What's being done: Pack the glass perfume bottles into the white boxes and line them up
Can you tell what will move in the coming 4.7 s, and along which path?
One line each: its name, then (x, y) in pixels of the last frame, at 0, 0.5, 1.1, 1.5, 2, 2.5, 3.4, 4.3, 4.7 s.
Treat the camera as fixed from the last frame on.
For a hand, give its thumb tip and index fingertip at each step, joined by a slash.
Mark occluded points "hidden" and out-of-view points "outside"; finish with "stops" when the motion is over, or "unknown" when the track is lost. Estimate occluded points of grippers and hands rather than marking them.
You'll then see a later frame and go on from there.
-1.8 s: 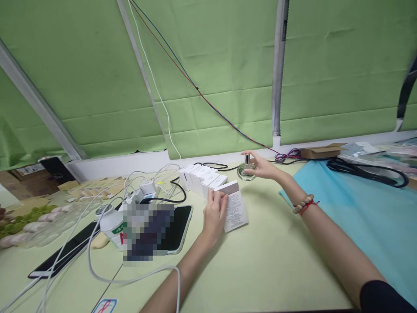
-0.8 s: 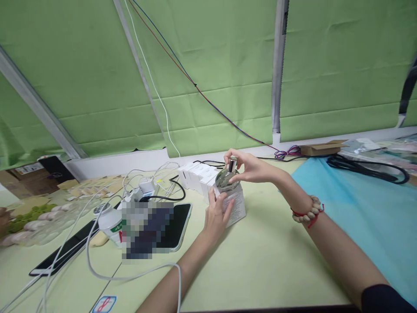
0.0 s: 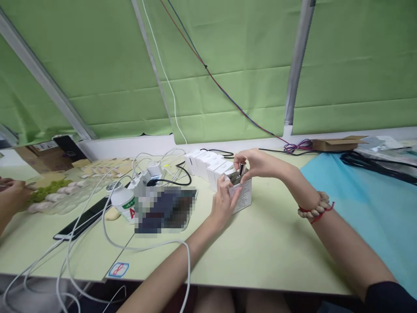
left hand: (238, 189)/(231, 186) (240, 191)/(233, 185) (236, 188)/(229, 181) (230, 183)/(224, 171) (232, 186)/(229, 172) (229, 184)/(228, 178) (231, 184)/(226, 176) (225, 181)/(230, 173) (227, 182)/(229, 177)
right hand: (242, 181)/(238, 170) (241, 184)/(238, 182) (241, 177)/(235, 178) (242, 174)/(235, 169) (246, 174)/(239, 176) (241, 177)/(234, 178) (244, 181)/(241, 184) (245, 179)/(242, 163) (236, 177)/(232, 176)

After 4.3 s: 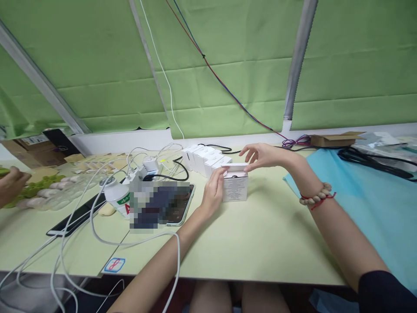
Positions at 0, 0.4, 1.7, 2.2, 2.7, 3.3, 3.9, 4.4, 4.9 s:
white perfume box: (235, 186) (235, 186) (237, 186) (238, 187) (238, 187) (237, 188) (238, 188) (238, 188) (243, 179)
left hand: (222, 176)/(227, 168) (224, 177)/(226, 172) (234, 184)/(229, 179) (236, 184)/(232, 173) (233, 184)/(232, 177) (237, 185)/(237, 180) (236, 184)/(236, 178) (236, 185)/(232, 176) (247, 195)/(237, 180)
right hand: (243, 174)/(240, 158) (234, 172)/(229, 171) (239, 181)/(232, 178) (238, 178)/(228, 176) (238, 177)/(231, 177) (238, 180)/(228, 179) (235, 175)/(227, 177) (238, 182)/(227, 175) (240, 177)/(245, 171)

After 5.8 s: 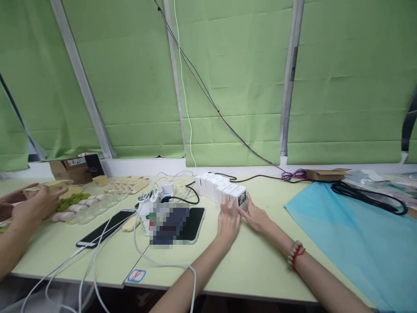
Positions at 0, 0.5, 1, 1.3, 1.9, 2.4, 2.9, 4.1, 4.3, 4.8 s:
white perfume box: (237, 200) (236, 198) (235, 190) (241, 186) (243, 187) (244, 188) (245, 187) (248, 184) stops
row of white boxes: (213, 189) (215, 189) (215, 189) (217, 190) (219, 186) (217, 186) (220, 187) (224, 184) stops
left hand: (236, 211)/(234, 199) (218, 186)/(203, 179) (207, 174)/(198, 173) (212, 175)/(198, 175) (235, 205)/(236, 183) (230, 194)/(229, 175) (215, 197)/(201, 178) (223, 183)/(211, 176) (221, 180)/(213, 176) (219, 182)/(213, 175)
right hand: (238, 206)/(248, 193) (231, 208)/(246, 183) (230, 199)/(243, 179) (237, 193)/(247, 176) unknown

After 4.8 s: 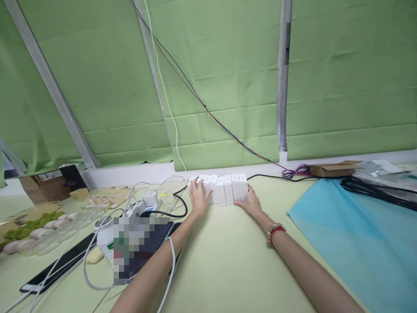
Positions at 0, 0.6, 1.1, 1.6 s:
left hand: (209, 189)/(203, 181) (206, 183)/(205, 185) (201, 182)/(199, 178) (214, 189)/(217, 182)

